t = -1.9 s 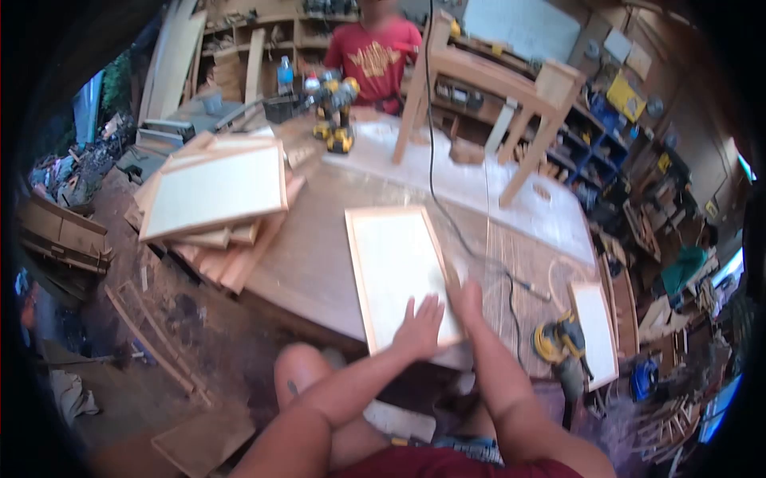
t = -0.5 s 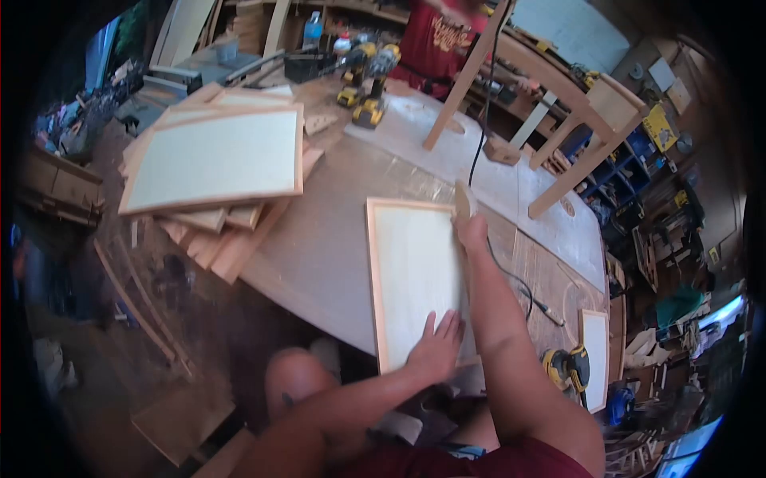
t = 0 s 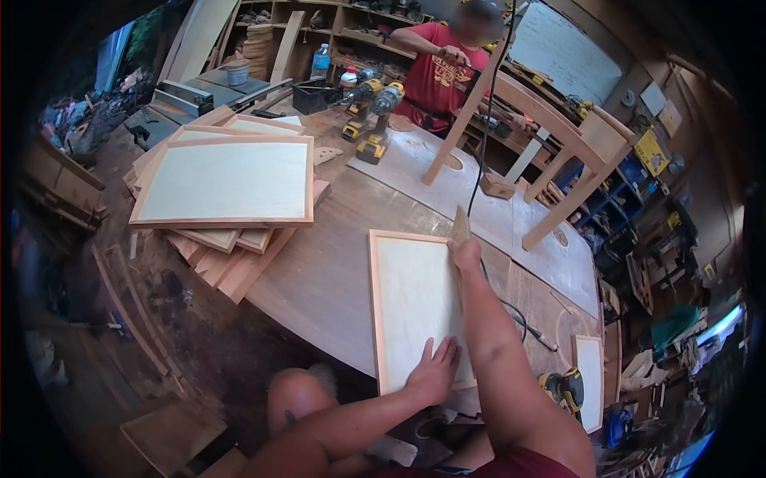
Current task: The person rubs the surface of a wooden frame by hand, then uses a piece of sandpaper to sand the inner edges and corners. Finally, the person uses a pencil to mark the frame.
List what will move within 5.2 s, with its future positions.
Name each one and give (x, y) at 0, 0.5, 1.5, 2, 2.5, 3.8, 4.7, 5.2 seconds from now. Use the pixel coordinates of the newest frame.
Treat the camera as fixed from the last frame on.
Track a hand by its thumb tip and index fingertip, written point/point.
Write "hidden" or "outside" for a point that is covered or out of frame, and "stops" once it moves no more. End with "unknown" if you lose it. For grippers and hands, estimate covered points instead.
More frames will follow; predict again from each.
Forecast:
folded sandpaper disc: (461, 226) (462, 229) (457, 227) (462, 229) (460, 227) (460, 227) (481, 322) (467, 259)
right hand: (448, 240)/(461, 241) (448, 243)/(458, 238) (449, 241)/(456, 237) (448, 241)/(457, 237) (449, 236)/(457, 233) (450, 239)/(456, 235) (471, 333)/(475, 330) (457, 271)/(464, 271)

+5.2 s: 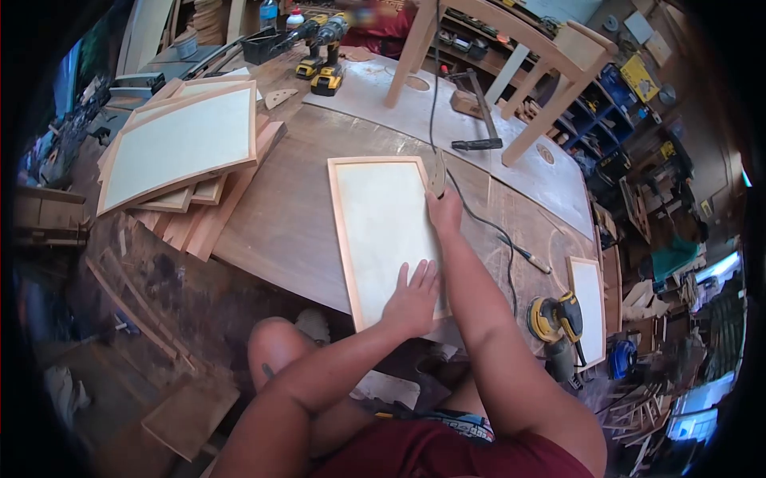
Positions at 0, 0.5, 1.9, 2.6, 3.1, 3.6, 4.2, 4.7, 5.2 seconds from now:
folded sandpaper disc: (437, 177) (429, 151) (420, 150) (456, 239) (459, 266) stops
left hand: (441, 314)/(436, 270) (438, 314)/(436, 268) (442, 311)/(435, 266) (442, 315)/(439, 267) (444, 319)/(441, 270) (440, 321)/(444, 278) (436, 316)/(442, 303) (438, 315)/(434, 310) (435, 319)/(438, 304)
right hand: (427, 190)/(436, 190) (418, 165)/(426, 161) (416, 163)/(422, 164) (450, 252)/(453, 253) (454, 275)/(463, 277) stops

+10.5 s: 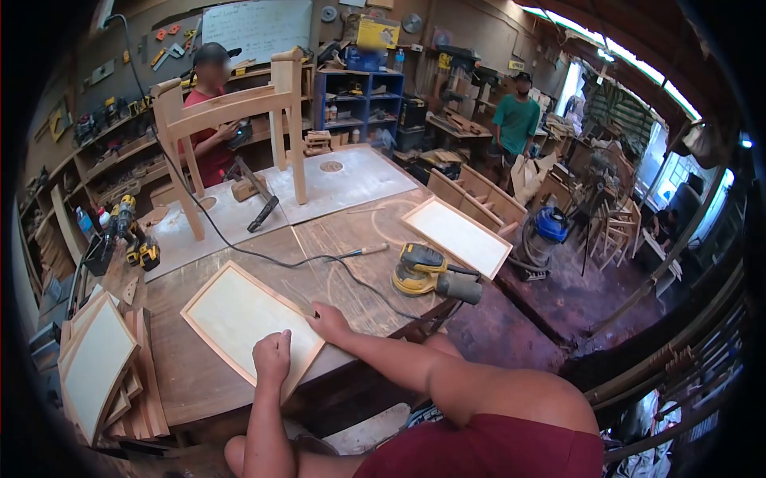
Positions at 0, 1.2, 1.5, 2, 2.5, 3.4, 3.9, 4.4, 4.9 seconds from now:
left hand: (285, 328)/(281, 347) (283, 325)/(290, 331) (298, 332)/(295, 338) (320, 359)/(302, 331) (321, 360)/(316, 338) (319, 361)/(313, 340) stops

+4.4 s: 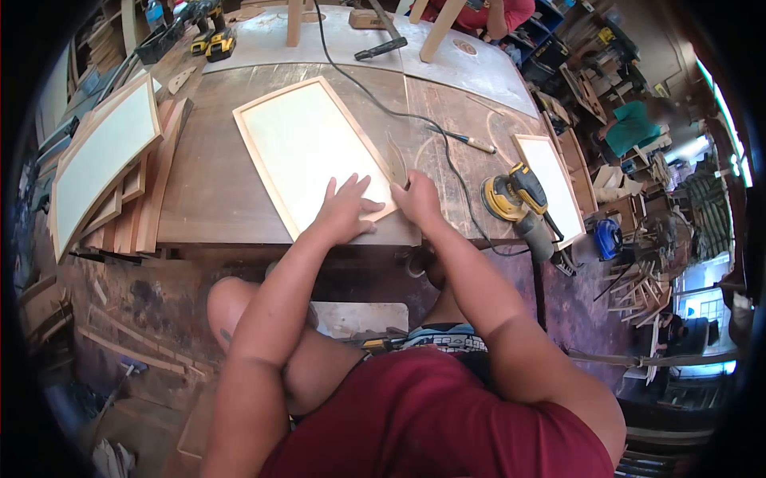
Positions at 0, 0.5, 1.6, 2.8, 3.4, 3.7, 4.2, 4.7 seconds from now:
folded sandpaper disc: (396, 164) (399, 166) (326, 70) (391, 161) (335, 81) (327, 67) (354, 108) (351, 97)
left hand: (372, 228)/(380, 204) (371, 224)/(380, 202) (380, 213)/(379, 177) (372, 228)/(383, 209) (371, 225)/(385, 211) (380, 210)/(387, 189) (369, 227)/(384, 209) (364, 227)/(382, 210)
right hand: (392, 185)/(404, 184) (396, 186)/(402, 180) (322, 77)/(325, 74) (391, 184)/(397, 178) (336, 94)/(340, 88) (331, 80)/(330, 77) (362, 125)/(362, 121) (349, 112)/(354, 107)

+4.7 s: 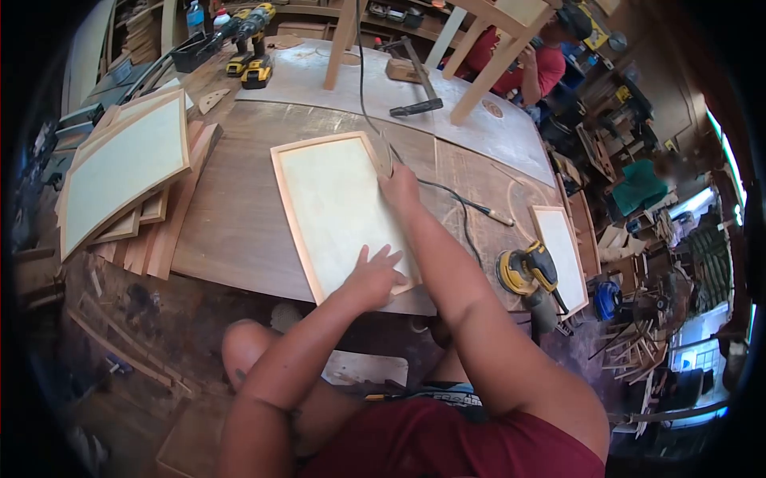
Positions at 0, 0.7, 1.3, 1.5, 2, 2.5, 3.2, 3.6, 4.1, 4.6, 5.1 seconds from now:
wood-framed white panel: (342, 214) (342, 214) (342, 214) (342, 214) (342, 214) (342, 214) (342, 214) (342, 214) (342, 214) (356, 223) (351, 223)
folded sandpaper disc: (384, 158) (365, 121) (427, 242) (426, 248) (397, 166) (380, 125) (411, 193) (381, 123) (415, 197) (433, 253) (446, 253)
left hand: (384, 294)/(404, 279) (388, 287)/(406, 279) (387, 299)/(402, 281) (389, 302)/(406, 283) (387, 300)/(405, 283) (385, 297)/(402, 285) (384, 297)/(404, 283) (386, 299)/(403, 281) (386, 295)/(404, 281) (389, 294)/(402, 282) (306, 231)/(292, 210)
right hand: (380, 173)/(386, 169) (360, 135)/(369, 130) (419, 262)/(427, 257) (422, 268)/(430, 262) (388, 185)/(395, 180) (371, 141)/(380, 135) (402, 212)/(409, 206) (370, 138)/(381, 134) (403, 218)/(411, 213) (424, 270)/(431, 261) (429, 271)/(432, 266)

